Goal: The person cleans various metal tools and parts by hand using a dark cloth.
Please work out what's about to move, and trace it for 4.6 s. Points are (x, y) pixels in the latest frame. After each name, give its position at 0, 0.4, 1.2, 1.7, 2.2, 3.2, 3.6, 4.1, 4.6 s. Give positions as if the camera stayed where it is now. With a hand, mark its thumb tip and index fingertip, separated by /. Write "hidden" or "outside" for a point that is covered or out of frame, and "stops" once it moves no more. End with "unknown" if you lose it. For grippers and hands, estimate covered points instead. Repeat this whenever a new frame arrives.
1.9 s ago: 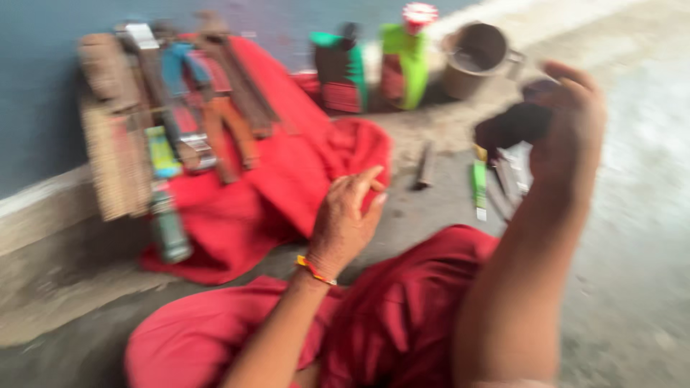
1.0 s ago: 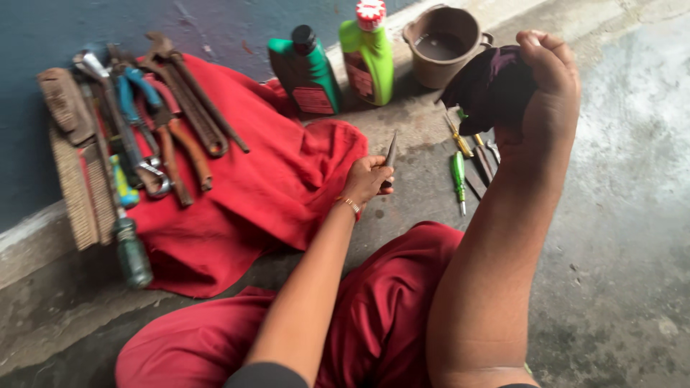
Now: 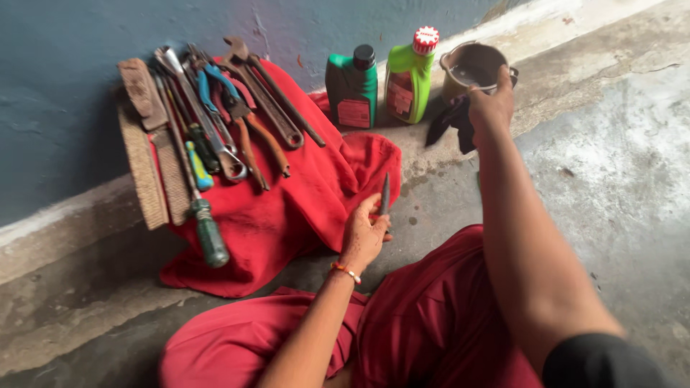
dark purple rag: (453, 122) (464, 135) (485, 202) (446, 156) (419, 175) (445, 164) (443, 157) (441, 153) (446, 150)
short metal chisel: (385, 198) (370, 190) (369, 192) (372, 195) (373, 198) (374, 205) stops
brown plastic mug: (474, 73) (479, 83) (441, 166) (444, 184) stops
left hand: (389, 216)/(383, 195) (375, 211)/(377, 198) (375, 213)/(374, 207) (381, 215)/(381, 207) (416, 159)/(418, 147) (437, 147)/(429, 141) (437, 147)/(434, 142) (448, 145)/(439, 140) (438, 138)/(430, 129)
right hand: (473, 88)/(501, 69) (472, 106)/(487, 100) (472, 190)/(473, 175) (442, 128)/(453, 128) (416, 181)/(414, 175) (466, 129)/(452, 143) (454, 140)/(438, 142) (457, 140)/(437, 147) (461, 124)/(439, 130)

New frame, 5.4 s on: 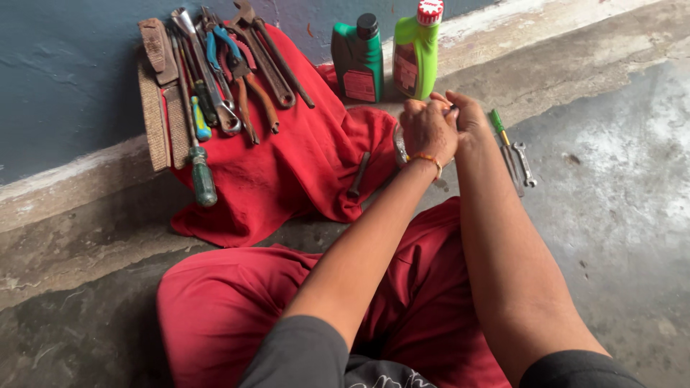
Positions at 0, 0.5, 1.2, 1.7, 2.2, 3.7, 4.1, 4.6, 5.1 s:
dark purple rag: (452, 110) (440, 119) (450, 116) (436, 113) (422, 109) (442, 120) (517, 63) (535, 54) (531, 53)
brown plastic mug: (415, 149) (415, 149) (415, 149) (415, 149) (415, 149) (431, 137) (486, 73) (488, 57) (482, 58)
left hand: (454, 116)/(446, 110) (424, 111)/(407, 66) (450, 113)/(443, 98) (439, 112)/(428, 73) (401, 107)/(393, 99) (410, 150)/(415, 163) (454, 101)/(459, 107) (469, 78)/(472, 92) (385, 163)/(371, 146)
right hand: (449, 91)/(434, 94) (455, 83)/(428, 92) (469, 89)/(434, 88) (431, 86)/(423, 89) (416, 77)/(411, 87) (428, 97)/(431, 106) (524, 25)/(521, 24) (567, 17)/(549, 21) (565, 14)/(549, 25)

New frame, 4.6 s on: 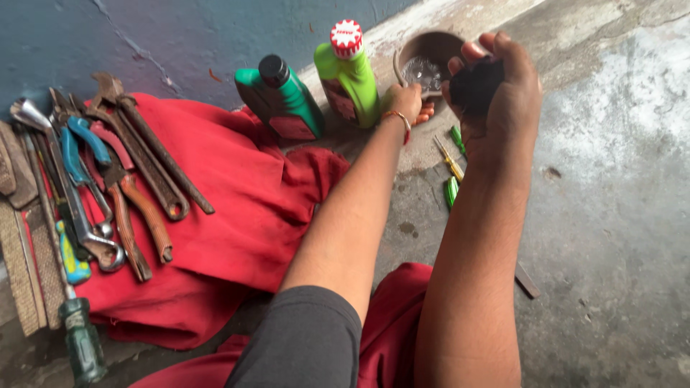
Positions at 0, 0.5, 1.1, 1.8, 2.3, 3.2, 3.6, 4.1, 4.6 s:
dark purple rag: (475, 86) (470, 87) (370, 132) (299, 204) (295, 207) (228, 264) (292, 275) (263, 254) (276, 243)
short metal chisel: hidden hidden (322, 205) (253, 280) (263, 257) (215, 280) (209, 281) (166, 305) (188, 307)
brown plastic mug: (430, 68) (413, 95) stops
left hand: (419, 83)/(425, 97) (334, 209)/(315, 192) (325, 213)/(320, 197) (269, 270)/(256, 265) (287, 243)/(270, 242) (238, 267)/(229, 261) (236, 268)/(223, 264) (202, 287)/(188, 279) (226, 284)/(207, 280)
right hand: (507, 41)/(488, 38) (503, 40)/(487, 48) (383, 97)/(365, 100) (308, 198)/(313, 178) (305, 178)/(307, 176) (241, 257)/(230, 235) (266, 207)/(281, 239) (264, 185)/(248, 215) (270, 190)/(265, 223)

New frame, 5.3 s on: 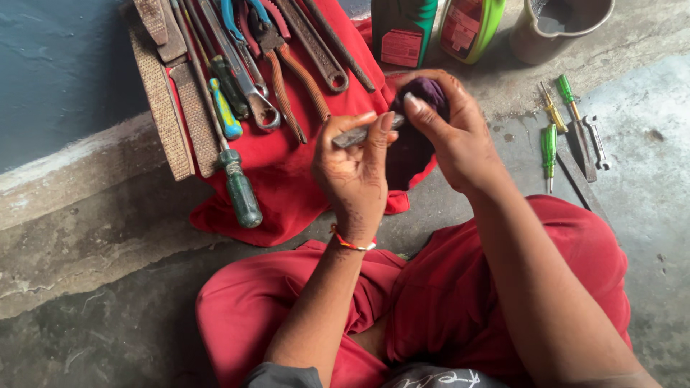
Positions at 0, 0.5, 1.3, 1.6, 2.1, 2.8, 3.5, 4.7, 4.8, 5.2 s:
dark purple rag: (415, 121) (435, 125) (453, 97) (415, 107) (416, 109) (453, 86) (423, 138) (428, 133) (456, 96) (430, 143)
short metal chisel: (364, 131) (405, 147) (389, 122) (384, 101) (402, 134) (407, 117) (409, 96) (416, 109) stops
left hand: (389, 122)/(373, 120) (437, 134)/(417, 119) (417, 144)/(411, 134) (414, 153)/(402, 133) (414, 158)/(400, 147) (429, 169)/(424, 140) (420, 151)/(415, 108) (416, 146)/(400, 107) (425, 145)/(419, 115) (385, 117)/(407, 140)
right hand: (414, 98)/(404, 84) (455, 78)/(431, 89) (487, 54)/(481, 50) (437, 101)/(425, 74) (412, 103)/(426, 84) (468, 60)/(481, 46) (414, 140)/(415, 128) (426, 110)/(431, 96) (450, 68)/(457, 56) (426, 126)/(430, 107)

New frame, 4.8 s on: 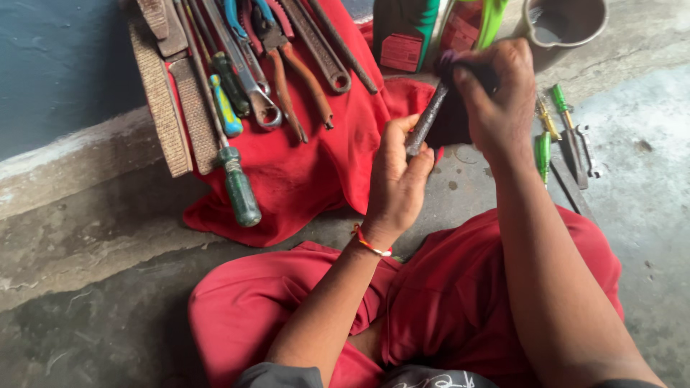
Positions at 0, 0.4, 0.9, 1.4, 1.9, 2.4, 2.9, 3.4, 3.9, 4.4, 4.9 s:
dark purple rag: (457, 106) (431, 151) (438, 138) (429, 148) (441, 122) (446, 115) (432, 115) (431, 99) (435, 96) (433, 98) (438, 99)
short metal chisel: (428, 116) (423, 118) (434, 94) (427, 99) (408, 123) (413, 120) (396, 134) (404, 117) (410, 112) (397, 120) (418, 115)
left hand: (426, 152)/(421, 123) (388, 124)/(409, 147) (387, 123)/(409, 147) (378, 125)/(409, 136) (375, 126)/(413, 112) (389, 123)/(405, 143) (372, 121)/(390, 151) (378, 124)/(387, 158) (392, 132)/(410, 112) (375, 119)/(382, 155) (396, 126)/(415, 116)
right hand: (453, 78)/(460, 67) (428, 133)/(432, 115) (426, 134)/(421, 116) (415, 140)/(413, 128) (447, 88)/(445, 78) (445, 85)/(458, 71) (415, 119)/(417, 102) (436, 82)/(445, 73) (432, 86)/(444, 83) (436, 75)/(437, 66) (441, 73)/(452, 71)

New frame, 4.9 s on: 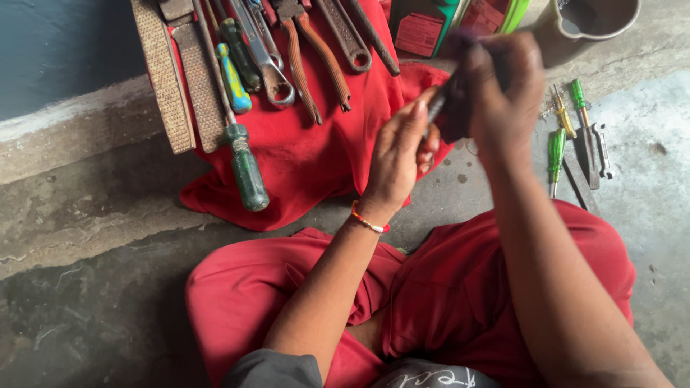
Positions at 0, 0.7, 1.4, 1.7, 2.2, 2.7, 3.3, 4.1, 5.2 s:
dark purple rag: (464, 84) (432, 130) (490, 100) (481, 91) (498, 85) (468, 111) (443, 113) (450, 103) (421, 133)
short metal chisel: (439, 101) (443, 80) (476, 84) (455, 89) (460, 81) (446, 98) (418, 112) (418, 110) (421, 87)
left hand: (415, 111)/(434, 102) (418, 118)/(427, 83) (434, 120)/(455, 90) (436, 122)/(445, 92) (431, 116)/(442, 87) (429, 121)/(440, 92) (393, 97)/(418, 114) (400, 102)/(426, 110) (386, 113)/(410, 130)
right hand: (470, 56)/(482, 54) (423, 118)/(426, 106) (531, 55)/(522, 54) (491, 44)/(494, 38) (538, 23)/(539, 24) (473, 63)/(480, 53) (443, 82)/(431, 68) (448, 65)/(450, 61) (410, 135)/(417, 117)

